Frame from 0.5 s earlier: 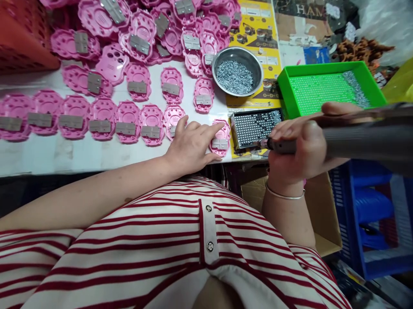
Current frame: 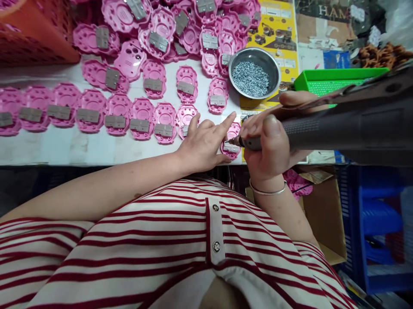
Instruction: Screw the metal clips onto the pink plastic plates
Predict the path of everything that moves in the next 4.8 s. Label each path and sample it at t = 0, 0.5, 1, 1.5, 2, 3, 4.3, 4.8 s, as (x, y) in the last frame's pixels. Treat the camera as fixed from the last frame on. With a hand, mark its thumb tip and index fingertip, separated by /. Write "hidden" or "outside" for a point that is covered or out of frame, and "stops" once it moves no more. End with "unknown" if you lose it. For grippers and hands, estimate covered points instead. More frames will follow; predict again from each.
dark gray electric screwdriver: (341, 136) (319, 120) (322, 106) (334, 148) (364, 146) (358, 148) hidden hidden
pink plastic plate with metal clip: (187, 121) (187, 121) (187, 121) (189, 123) (213, 135) stops
left hand: (229, 155)/(233, 113) (229, 153)/(234, 117) (230, 152)/(237, 118) (198, 143)/(200, 125) (214, 150)/(221, 131) (217, 149)/(221, 129) (243, 156)/(242, 154) (236, 156)/(236, 154)

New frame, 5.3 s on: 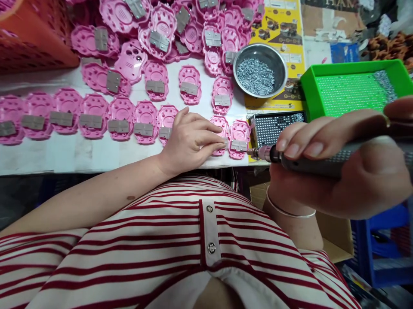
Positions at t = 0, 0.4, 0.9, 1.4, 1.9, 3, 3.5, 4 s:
dark gray electric screwdriver: (342, 160) (330, 136) (327, 131) (313, 118) (307, 110) (308, 103) (318, 109) (310, 107)
left hand: (226, 141)/(224, 143) (224, 148)/(224, 148) (220, 143)/(218, 146) (220, 140)/(219, 144) (221, 142)/(219, 144) (218, 140)/(220, 145) (216, 139)/(218, 143) (219, 141)/(220, 144)

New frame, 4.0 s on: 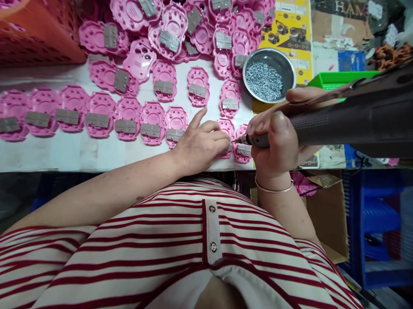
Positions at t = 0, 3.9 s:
dark gray electric screwdriver: (326, 123) (336, 144)
right hand: (271, 121)/(291, 92) (279, 139)/(283, 97)

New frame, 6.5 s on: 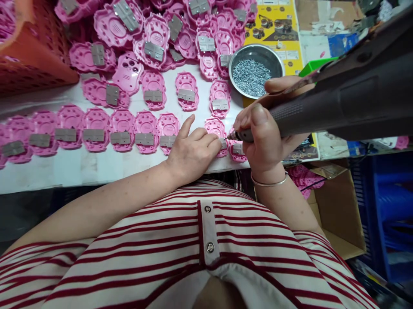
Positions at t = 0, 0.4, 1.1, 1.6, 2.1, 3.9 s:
dark gray electric screwdriver: (323, 103) (320, 94) hidden hidden hidden (315, 103)
left hand: (215, 142)/(215, 149) (216, 141)/(215, 148) (223, 146)/(220, 147) (223, 149)/(223, 150) (222, 150)/(221, 150) (213, 142)/(217, 147)
right hand: (250, 111)/(269, 90) (237, 112)/(247, 95) (283, 112)/(319, 90) unknown

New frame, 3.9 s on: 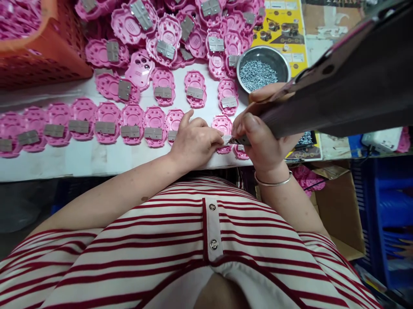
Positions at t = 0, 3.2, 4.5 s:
dark gray electric screwdriver: (323, 101) (380, 148) hidden
left hand: (219, 140)/(222, 145) (222, 155)/(222, 143) (229, 157)/(227, 139)
right hand: (242, 119)/(252, 98) (342, 120)/(371, 103) unknown

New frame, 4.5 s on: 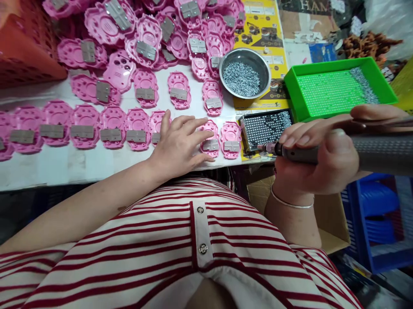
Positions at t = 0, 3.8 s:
left hand: (217, 155)/(214, 137) (206, 145)/(207, 149)

